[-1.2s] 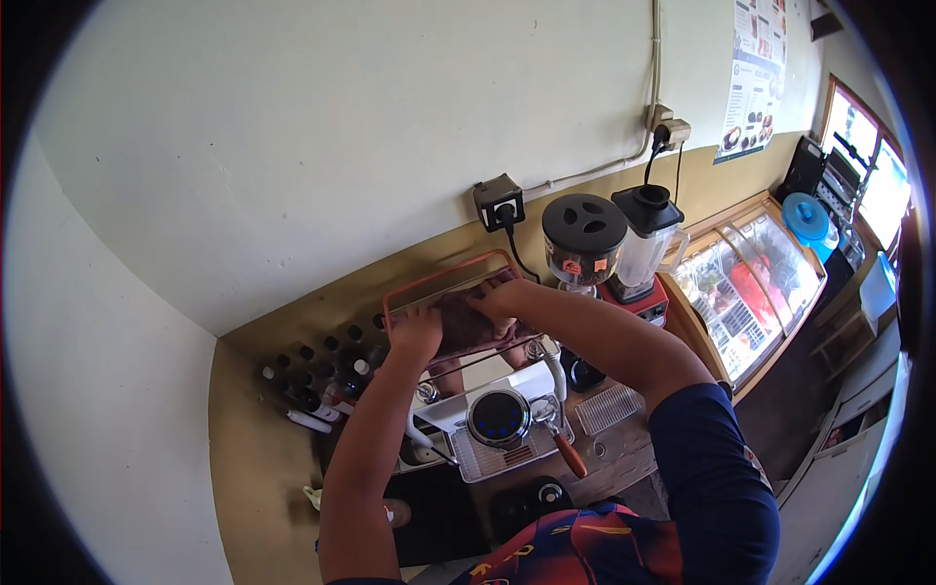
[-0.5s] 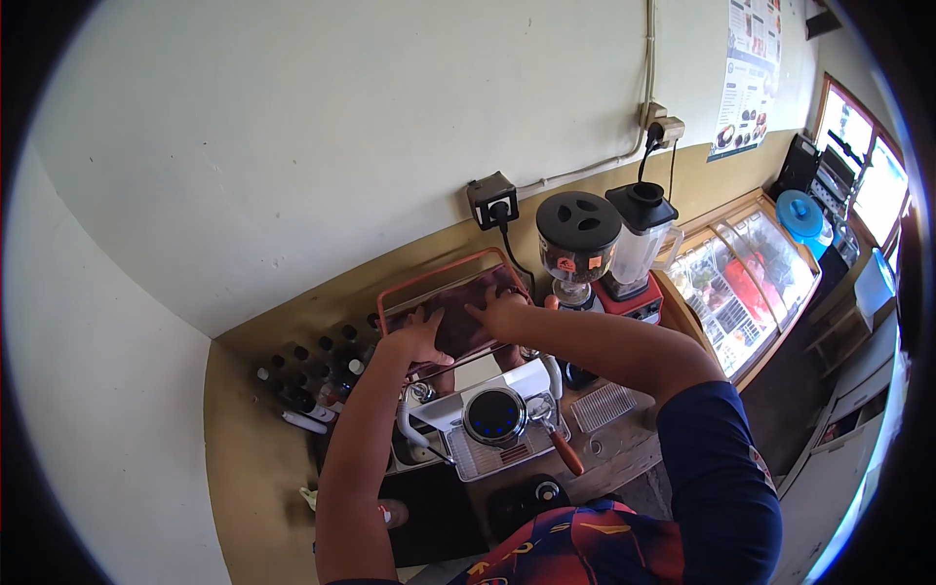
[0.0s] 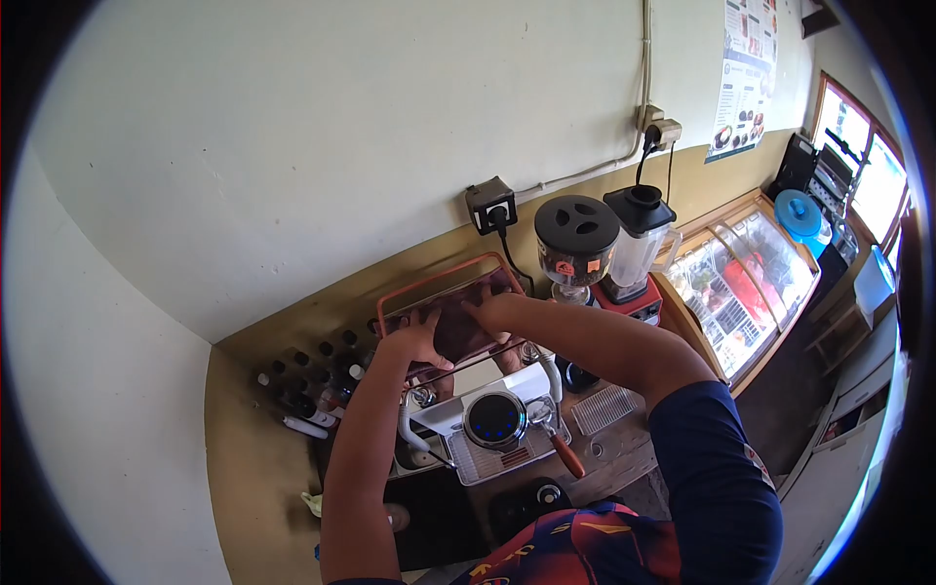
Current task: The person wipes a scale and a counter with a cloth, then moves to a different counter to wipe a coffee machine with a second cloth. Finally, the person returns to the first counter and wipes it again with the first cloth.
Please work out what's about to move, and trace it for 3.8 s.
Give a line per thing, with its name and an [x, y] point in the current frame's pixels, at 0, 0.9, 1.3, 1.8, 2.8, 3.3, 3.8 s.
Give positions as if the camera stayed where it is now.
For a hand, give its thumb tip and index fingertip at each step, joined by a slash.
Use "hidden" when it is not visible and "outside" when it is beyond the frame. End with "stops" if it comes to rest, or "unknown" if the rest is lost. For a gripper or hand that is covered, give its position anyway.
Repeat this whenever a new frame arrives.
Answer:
left hand: [451, 373]/[434, 307] [471, 356]/[448, 317] [332, 399]/[312, 355] [456, 579]/[495, 548] [780, 485]/[778, 480] [842, 403]/[840, 406] [839, 407]/[836, 408]
right hand: [497, 334]/[461, 306] [460, 316]/[444, 292] [716, 379]/[685, 361] [666, 486]/[655, 484] [810, 478]/[797, 473] [856, 442]/[847, 442] unknown

